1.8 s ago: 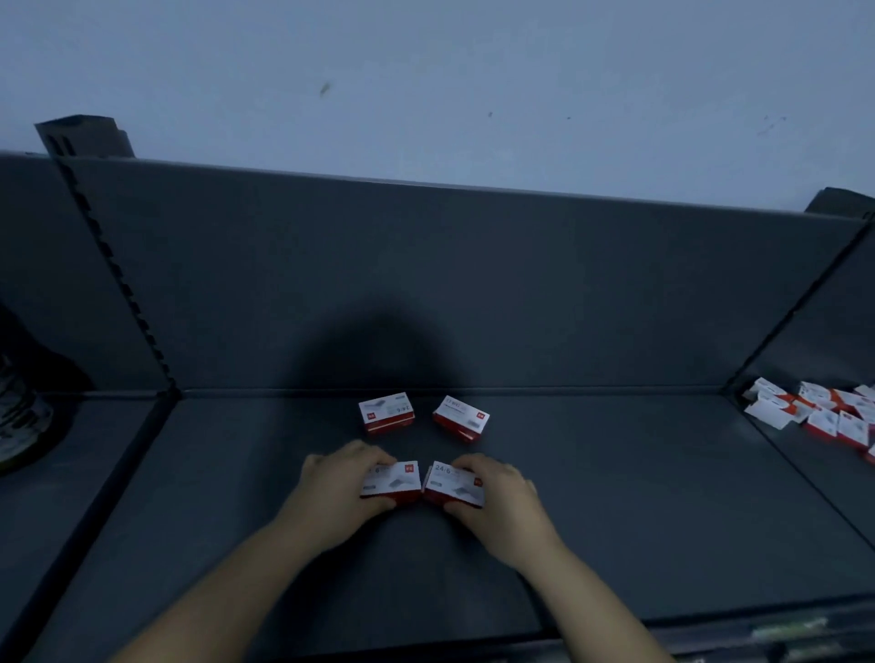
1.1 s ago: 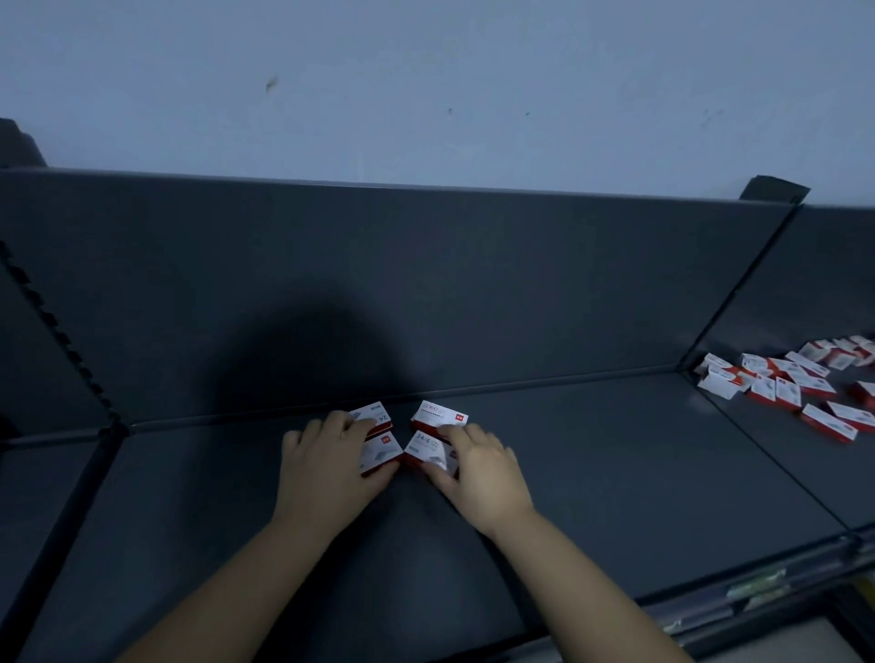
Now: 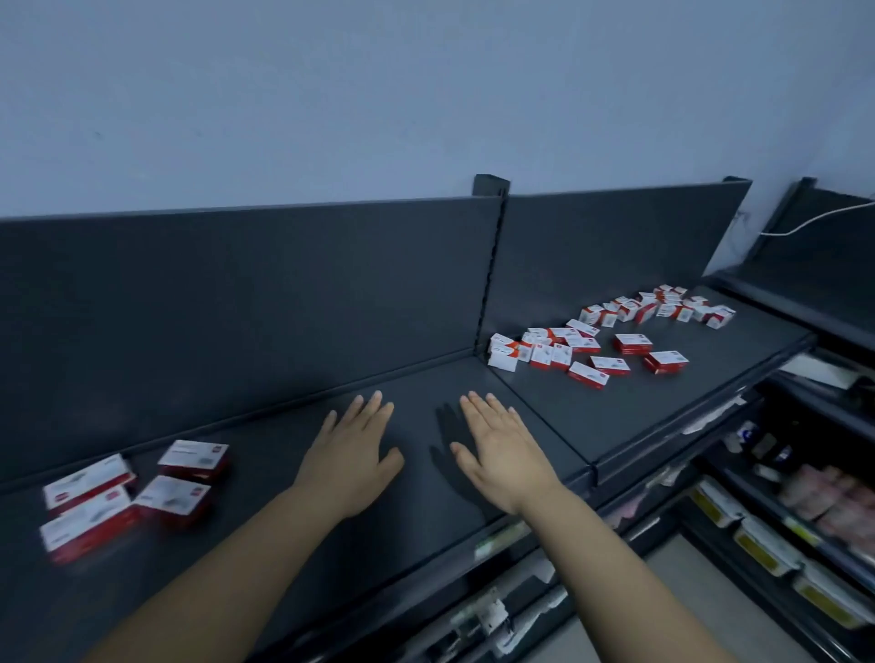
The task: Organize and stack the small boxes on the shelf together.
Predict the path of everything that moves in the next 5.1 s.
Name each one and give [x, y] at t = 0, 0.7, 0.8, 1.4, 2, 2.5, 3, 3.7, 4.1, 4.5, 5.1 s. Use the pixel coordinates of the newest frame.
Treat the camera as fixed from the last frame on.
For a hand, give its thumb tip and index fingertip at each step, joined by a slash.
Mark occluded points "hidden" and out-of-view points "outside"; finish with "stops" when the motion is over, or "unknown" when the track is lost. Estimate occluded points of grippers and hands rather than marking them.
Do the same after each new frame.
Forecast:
stack of red and white staple boxes: [632, 343] [632, 343] [632, 343] [632, 343] [632, 343] [635, 345] [625, 345] [579, 354] [529, 386] [504, 419] [484, 462]
stack of red and white staple boxes: [666, 361] [666, 361] [666, 361] [666, 361] [666, 361] [661, 363] [661, 357] [625, 344] [578, 374] [563, 398] [551, 424]
left hand: [397, 442]/[390, 393] [616, 435]/[602, 395] [627, 429]/[614, 390] [654, 372]/[646, 344] [650, 354]/[638, 324] [637, 350]/[630, 321] [632, 350]/[619, 327] [587, 368]/[578, 344] [536, 404]/[527, 378] [507, 441]/[505, 409] [488, 483]/[479, 448]
right hand: [454, 437]/[465, 389] [677, 447]/[676, 402] [690, 444]/[688, 400] [704, 392]/[701, 357] [676, 366]/[666, 337] [671, 368]/[654, 342] [665, 361]/[646, 343] [622, 355]/[607, 328] [574, 392]/[558, 361] [557, 412]/[540, 381] [539, 442]/[520, 409]

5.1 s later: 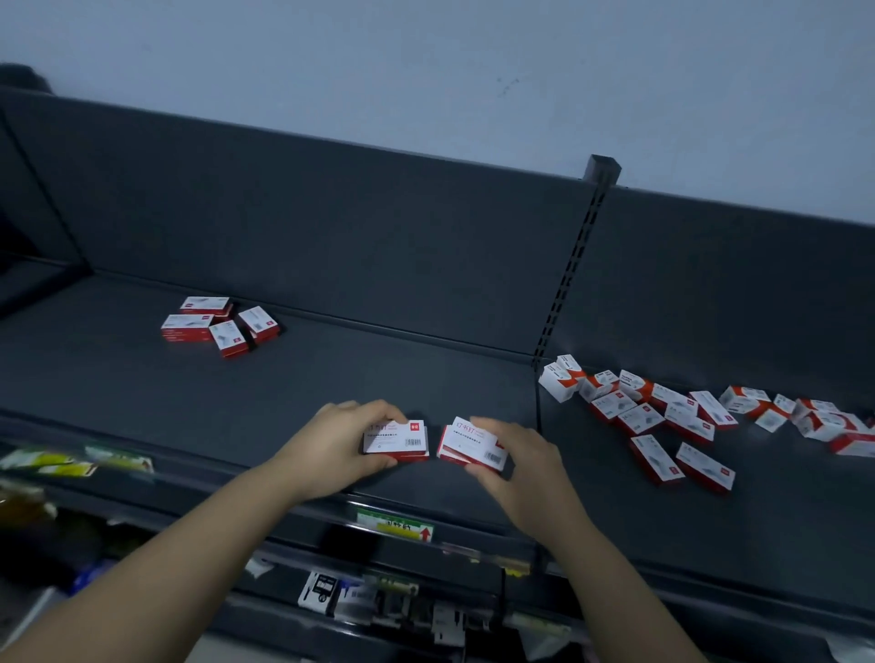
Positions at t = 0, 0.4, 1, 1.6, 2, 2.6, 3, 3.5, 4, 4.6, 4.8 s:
stack of red and white staple boxes: [395, 439] [299, 406] [186, 362] [145, 349] [155, 351] [166, 339] [166, 337] [166, 337] [166, 337] hidden hidden
stack of red and white staple boxes: [473, 446] [369, 413] [252, 370] [205, 356] [196, 363] [208, 354] [207, 352] [207, 352] [207, 352] hidden hidden
left hand: [391, 461]/[404, 426] [294, 431]/[305, 392] [182, 385]/[192, 355] [143, 371]/[149, 343] [152, 366]/[161, 343] [164, 354]/[172, 329] [171, 326]/[196, 303] [237, 346]/[264, 306] [375, 415]/[401, 365] [541, 485]/[568, 434] [591, 480]/[617, 435]
right hand: [470, 463]/[468, 417] [362, 436]/[374, 388] [243, 392]/[263, 349] [193, 374]/[211, 341] [182, 367]/[210, 349] [192, 362]/[223, 341] [202, 354]/[243, 332] [274, 371]/[311, 338] [411, 446]/[462, 403] [614, 547]/[662, 499] [664, 554]/[707, 505]

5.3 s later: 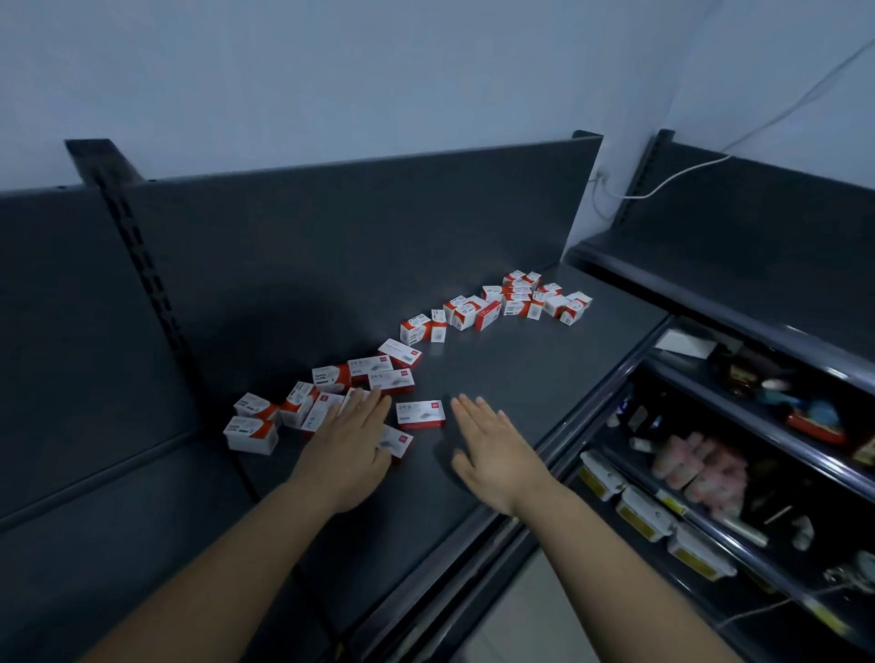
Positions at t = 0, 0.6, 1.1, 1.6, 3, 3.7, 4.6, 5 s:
red and white staple box: [420, 413] [414, 412] [412, 420] [404, 424] [407, 419] [384, 432] outside outside
red and white staple box: [392, 442] [392, 442] [394, 438] [411, 437] [413, 434] [390, 448] [40, 647] outside
red and white staple box: [399, 353] [399, 353] [399, 353] [399, 353] [420, 381] [428, 384] [178, 533] [88, 626]
red and white staple box: [391, 381] [391, 381] [391, 381] [389, 380] [414, 397] [421, 401] [194, 541] [128, 613]
left hand: [384, 436]/[385, 385] [369, 442]/[384, 401] [404, 442]/[382, 399] [402, 441]/[387, 411] [409, 437]/[396, 408] [381, 460]/[365, 431] outside outside
right hand: [454, 445]/[455, 392] [431, 421]/[412, 386] [427, 422]/[402, 400] [409, 373]/[397, 362] [432, 397]/[414, 368] [438, 399]/[420, 371] [215, 551]/[181, 504] [145, 636]/[110, 572]

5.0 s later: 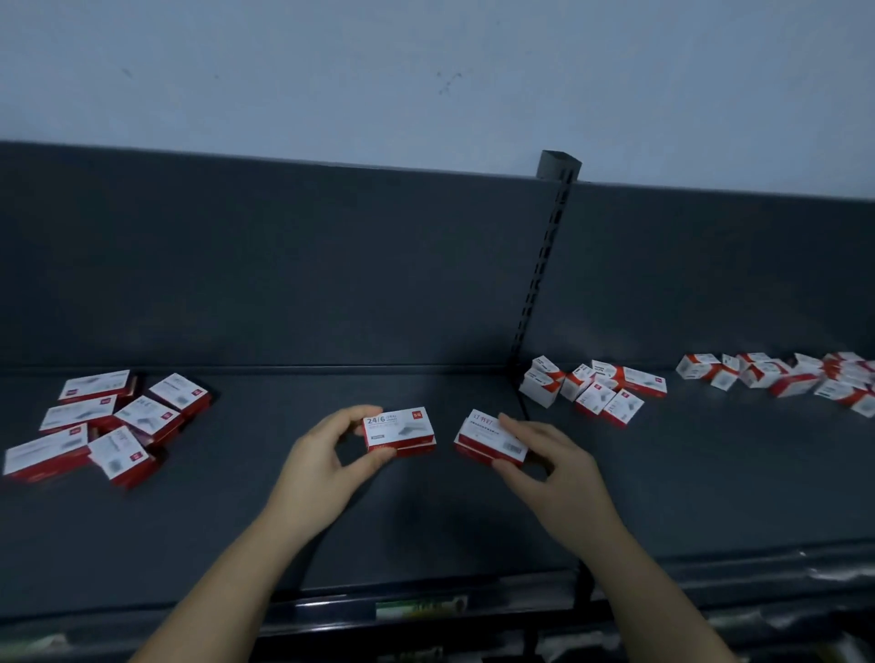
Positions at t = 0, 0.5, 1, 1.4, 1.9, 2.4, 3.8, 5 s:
red and white staple box: [398, 428] [299, 545] outside outside outside outside outside hidden
red and white staple box: [403, 446] [324, 538] [93, 612] outside hidden hidden hidden hidden
red and white staple box: [492, 436] [430, 545] [201, 634] outside outside [28, 488] [45, 493] hidden
red and white staple box: [484, 450] [426, 548] [241, 615] [51, 539] hidden hidden hidden hidden
left hand: [386, 456]/[384, 417] [306, 553]/[299, 503] [84, 619]/[57, 569] outside outside [1, 503]/[1, 465] [245, 513]/[267, 431] [613, 507]/[607, 440]
right hand: [499, 466]/[498, 416] [447, 564]/[445, 500] [267, 630]/[274, 542] [75, 558]/[86, 486] [44, 548]/[69, 490] [81, 512]/[92, 484] [324, 530]/[350, 457] [734, 560]/[740, 491]

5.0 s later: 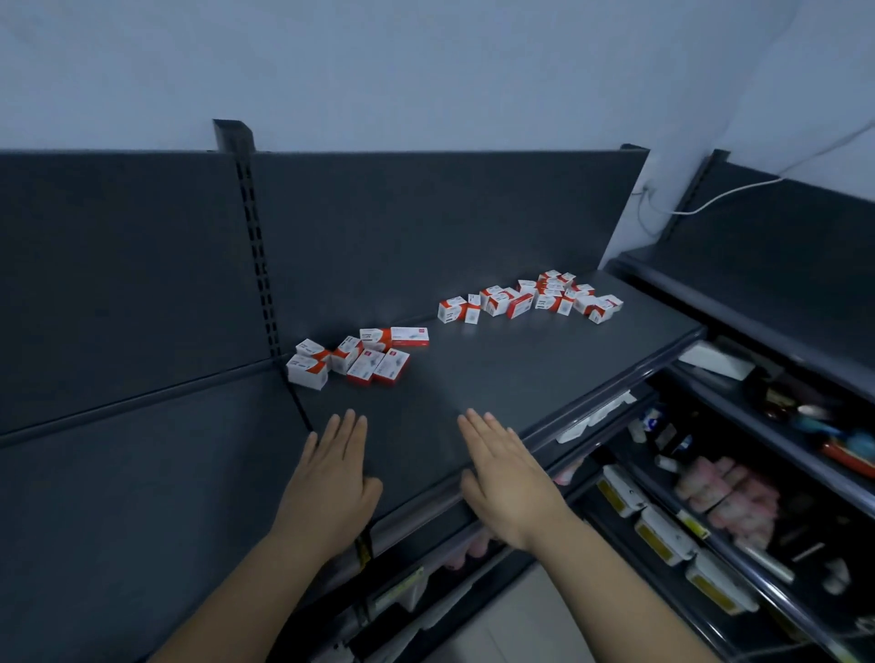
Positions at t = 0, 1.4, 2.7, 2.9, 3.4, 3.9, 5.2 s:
red and white staple box: [364, 366] [365, 361] [438, 356] [436, 358] [436, 357] [426, 366] [435, 377]
red and white staple box: [390, 366] [395, 360] [463, 369] [460, 371] [460, 372] [458, 372] [455, 378]
red and white staple box: [409, 336] [418, 323] [513, 332] [513, 332] [513, 332] [513, 332] [506, 344]
red and white staple box: [520, 306] [520, 306] [520, 306] [516, 308] [514, 336] [490, 340] [483, 349]
left hand: [370, 463]/[356, 403] [416, 378]/[383, 347] [484, 374]/[464, 343] [481, 376]/[462, 348] [480, 377]/[462, 345] [432, 369]/[433, 351] [455, 379]/[440, 355]
right hand: [464, 465]/[463, 407] [433, 357]/[414, 326] [520, 323]/[506, 320] [529, 314]/[515, 294] [526, 337]/[507, 327] [499, 344]/[481, 329] [497, 360]/[483, 334]

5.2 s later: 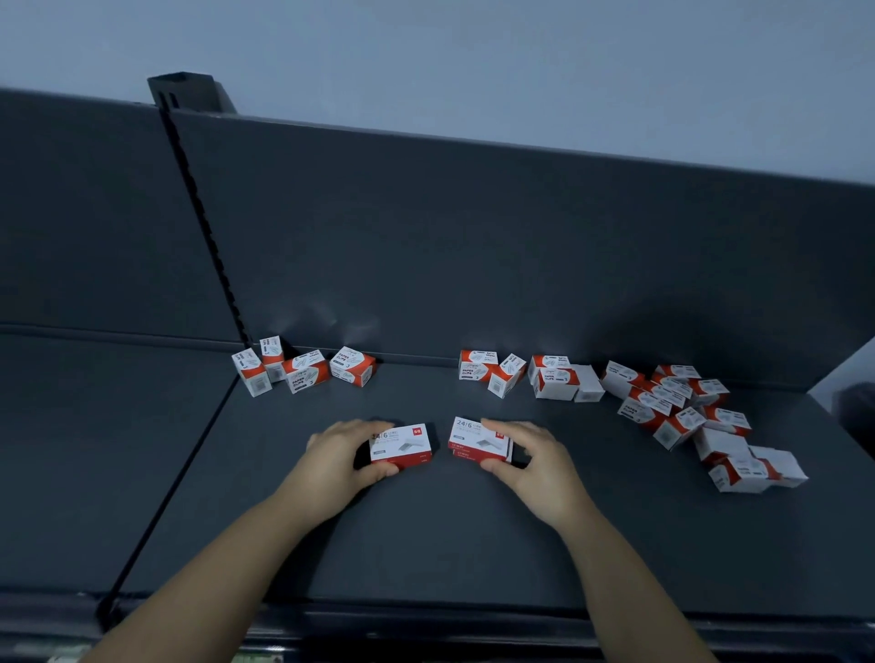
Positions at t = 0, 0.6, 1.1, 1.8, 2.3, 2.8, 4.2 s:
red and white staple box: [399, 443] [302, 424] [24, 396] outside outside outside hidden
red and white staple box: [406, 461] [311, 441] [39, 416] outside outside outside hidden
red and white staple box: [474, 454] [359, 436] [25, 408] outside outside outside hidden
red and white staple box: [480, 439] [380, 420] [115, 395] outside outside outside outside
left hand: [395, 463]/[398, 421] [296, 448]/[303, 406] [12, 427]/[10, 387] outside outside outside outside
right hand: [484, 464]/[482, 419] [384, 445]/[387, 395] [126, 426]/[123, 378] outside outside outside outside

